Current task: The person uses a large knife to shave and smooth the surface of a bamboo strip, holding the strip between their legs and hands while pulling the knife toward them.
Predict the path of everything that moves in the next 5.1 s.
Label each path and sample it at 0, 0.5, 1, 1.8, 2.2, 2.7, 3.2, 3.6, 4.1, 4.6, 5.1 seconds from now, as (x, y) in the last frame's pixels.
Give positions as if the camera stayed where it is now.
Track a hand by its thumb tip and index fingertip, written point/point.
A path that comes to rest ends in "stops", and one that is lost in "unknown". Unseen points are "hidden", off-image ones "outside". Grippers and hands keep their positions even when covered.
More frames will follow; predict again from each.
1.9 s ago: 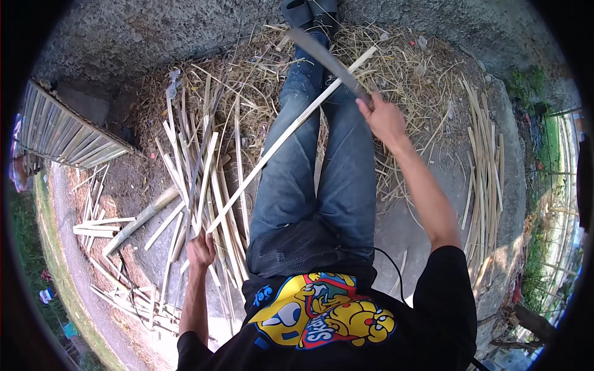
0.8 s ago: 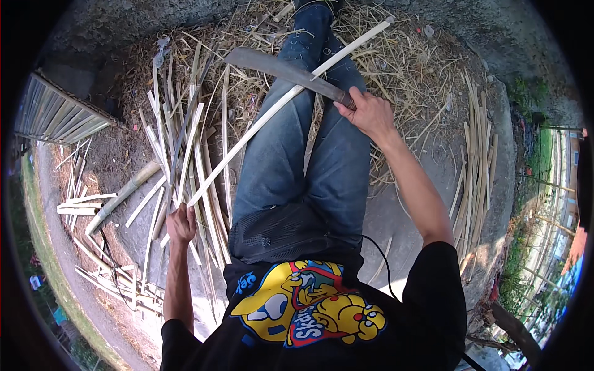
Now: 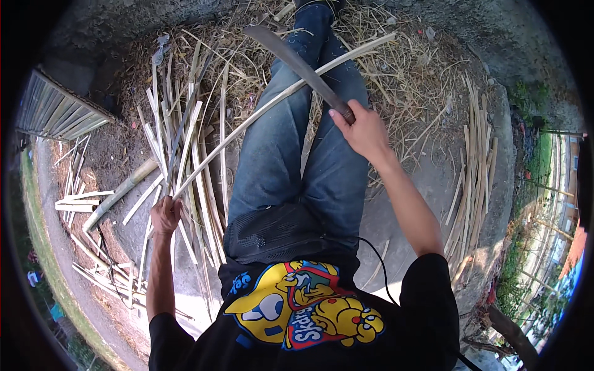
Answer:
large machete with wooden handle: (308, 74) (438, 91) (410, 88) (383, 45) (380, 50) (334, 58) (286, 83) (350, 52) (330, 63) (304, 80) (327, 61)
pale thin bamboo strip: (265, 109) (259, 119) (273, 103) (284, 92) (280, 94) (280, 93) (284, 93) (285, 99) (291, 92) stops
left hand: (177, 198)/(170, 204) (179, 216)/(173, 221) (191, 192)/(183, 203) (185, 163)/(181, 177) (181, 169)/(178, 179) (184, 165)/(180, 177) (199, 164)/(190, 187) (197, 172)/(188, 197) (201, 161)/(190, 182) (216, 158)/(204, 181) (220, 160)/(213, 174)
right hand: (336, 110)/(350, 111) (434, 91)/(435, 107) (403, 103)/(401, 110) (384, 57)/(383, 79) (384, 61)/(387, 84) (344, 75)/(351, 95) (311, 98)/(326, 112) (354, 71)/(357, 93) (343, 80)/(348, 103) (315, 99)/(327, 119) (329, 81)/(334, 106)

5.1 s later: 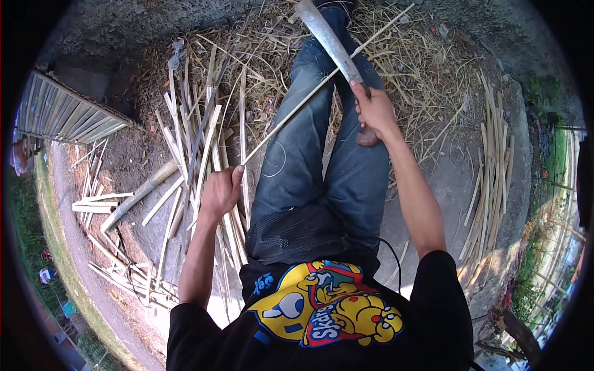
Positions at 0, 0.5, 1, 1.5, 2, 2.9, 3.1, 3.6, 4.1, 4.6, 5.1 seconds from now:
large machete with wooden handle: (344, 63) (344, 59) (324, 78) (280, 114) (320, 78) (365, 67) (332, 81) (285, 127) (280, 118) (268, 130) (299, 104)
pale thin bamboo strip: (314, 92) (314, 90) (314, 93) (319, 88) (278, 58) (277, 101) (285, 126) (276, 146) (274, 151) (272, 154) (270, 160)
left hand: (242, 163)/(235, 176) (243, 162)/(235, 181) (252, 155)/(248, 183) (260, 150)/(260, 179) (240, 112)/(247, 136) (230, 113)/(199, 88) (237, 131)/(232, 118) (263, 167)/(254, 160) (261, 173)/(255, 168) (256, 180)/(250, 177) (248, 192)/(244, 187)
right hand: (347, 83)/(353, 108) (347, 81)/(351, 106) (329, 103)/(333, 126) (304, 131)/(316, 152) (324, 113)/(322, 128) (376, 116)/(385, 111) (374, 119)/(382, 108) (322, 152)/(329, 136) (312, 147)/(334, 145) (310, 145)/(332, 138) (327, 131)/(348, 131)

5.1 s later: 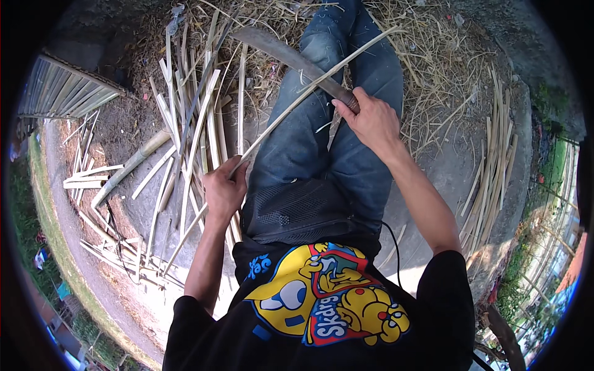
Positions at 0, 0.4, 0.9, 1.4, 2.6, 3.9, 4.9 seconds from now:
large machete with wooden handle: (308, 69) (286, 76) (361, 41) (357, 43) (291, 70) (324, 43) (456, 68)
left hand: (245, 161)/(240, 156) (252, 155)/(247, 150) (237, 162)/(236, 154) (240, 145)/(233, 154) (243, 152)/(233, 164) (233, 163)/(226, 173) (220, 167)/(219, 170)
right hand: (337, 100)/(360, 103) (316, 118)/(337, 117) (376, 69)/(395, 75) (366, 72)/(378, 82) (325, 98)/(346, 96) (349, 72)/(368, 78) (456, 80)/(449, 95)

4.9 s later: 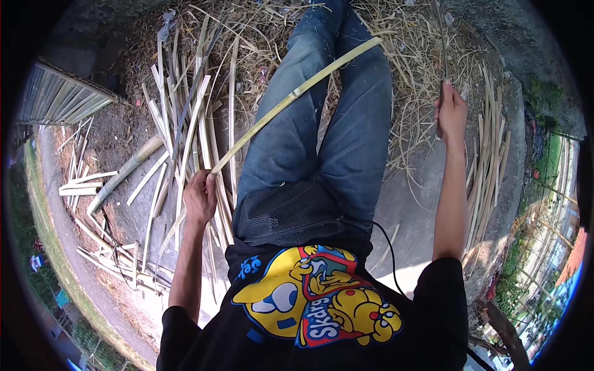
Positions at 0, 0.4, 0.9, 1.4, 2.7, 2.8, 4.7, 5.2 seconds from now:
large machete with wooden handle: (444, 67) (268, 92) (423, 60) (281, 80) (409, 142) (412, 146) (492, 145) (505, 122)
pale thin bamboo strip: (255, 129) (270, 122) (252, 135) (255, 124) hidden hidden hidden hidden
left hand: (211, 172)/(210, 174) (229, 158)/(223, 168) (207, 189)/(208, 197) (210, 176)/(212, 194) (182, 125)/(173, 111) (178, 119)/(170, 103) (349, 148)/(339, 136) (359, 194)/(340, 189)
right hand: (444, 78)/(437, 93) (311, 114)/(331, 108) (422, 68)/(421, 80) (325, 110)/(343, 105) (400, 161)/(399, 167) (401, 165)/(400, 170) (445, 155)/(445, 156) (487, 140)/(490, 144)

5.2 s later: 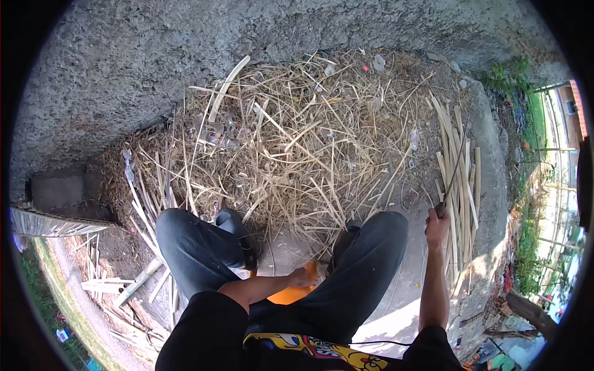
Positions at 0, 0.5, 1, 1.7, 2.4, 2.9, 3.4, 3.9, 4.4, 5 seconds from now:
large machete with wooden handle: (452, 181) (460, 194) (451, 168) (454, 172) (499, 129) (372, 210) (347, 231) (343, 234) (346, 183) (334, 204)
wide tan bamboo strip: hidden hidden (458, 200) (463, 182) (490, 112) (424, 196) (355, 140) (375, 180) (360, 189) (367, 188)
small orange stool: (286, 292) (316, 273) (364, 280) (376, 289) (408, 311) hidden hidden hidden hidden hidden
left hand: (319, 282)/(306, 278) (366, 259)/(360, 258) (367, 249)/(359, 245) (367, 176)/(360, 162) (393, 216)/(391, 183) (311, 276)/(304, 276) (312, 280)/(316, 282) (336, 247)/(339, 261) (334, 246)/(334, 263) (330, 263)/(328, 279)
right hand: (431, 209)/(434, 214) (449, 216)/(451, 222) (452, 188)/(455, 186) (461, 197)/(463, 195) (529, 172)/(534, 167) (437, 182)/(441, 182) (393, 239)/(400, 228) (376, 246)/(389, 229) (380, 206)/(391, 192) (374, 213)/(382, 196)

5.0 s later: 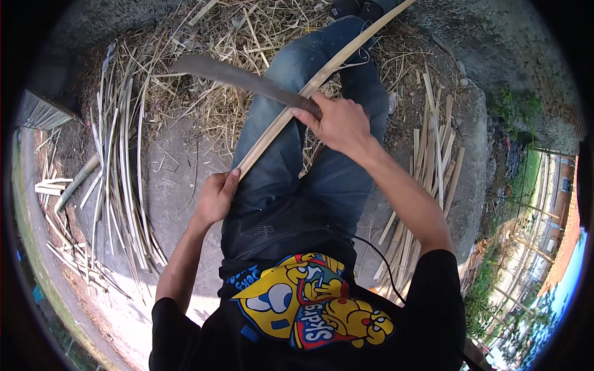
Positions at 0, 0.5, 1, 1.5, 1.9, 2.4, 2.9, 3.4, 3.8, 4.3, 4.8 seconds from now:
large machete with wooden handle: (255, 84) (276, 71) (453, 76) (418, 103) (332, 76) (270, 88) (303, 73) (317, 45) (357, 33) (326, 46) (266, 127)
wide tan bamboo strip: (307, 91) (308, 91) (284, 81) (296, 52) (309, 63) (295, 95) (300, 89) (307, 85) (292, 91) (287, 96) (297, 89)
left hand: (233, 170)/(228, 196) (215, 188)/(206, 208) (183, 197)/(180, 215) (210, 154)/(201, 163) (235, 143)/(222, 146) (249, 143)/(240, 143) (239, 158)/(230, 161) (217, 175)/(211, 179) (191, 198)/(188, 201) (183, 202)/(180, 207) (186, 196)/(182, 206)
right hand: (301, 109)/(321, 102) (319, 104)/(339, 103) (452, 72)/(441, 84) (395, 125)/(394, 126) (343, 124)/(339, 117) (303, 129)/(313, 105) (317, 104)/(327, 99) (336, 88)/(346, 84) (364, 74)/(373, 74) (355, 89)/(367, 80) (303, 145)/(313, 123)

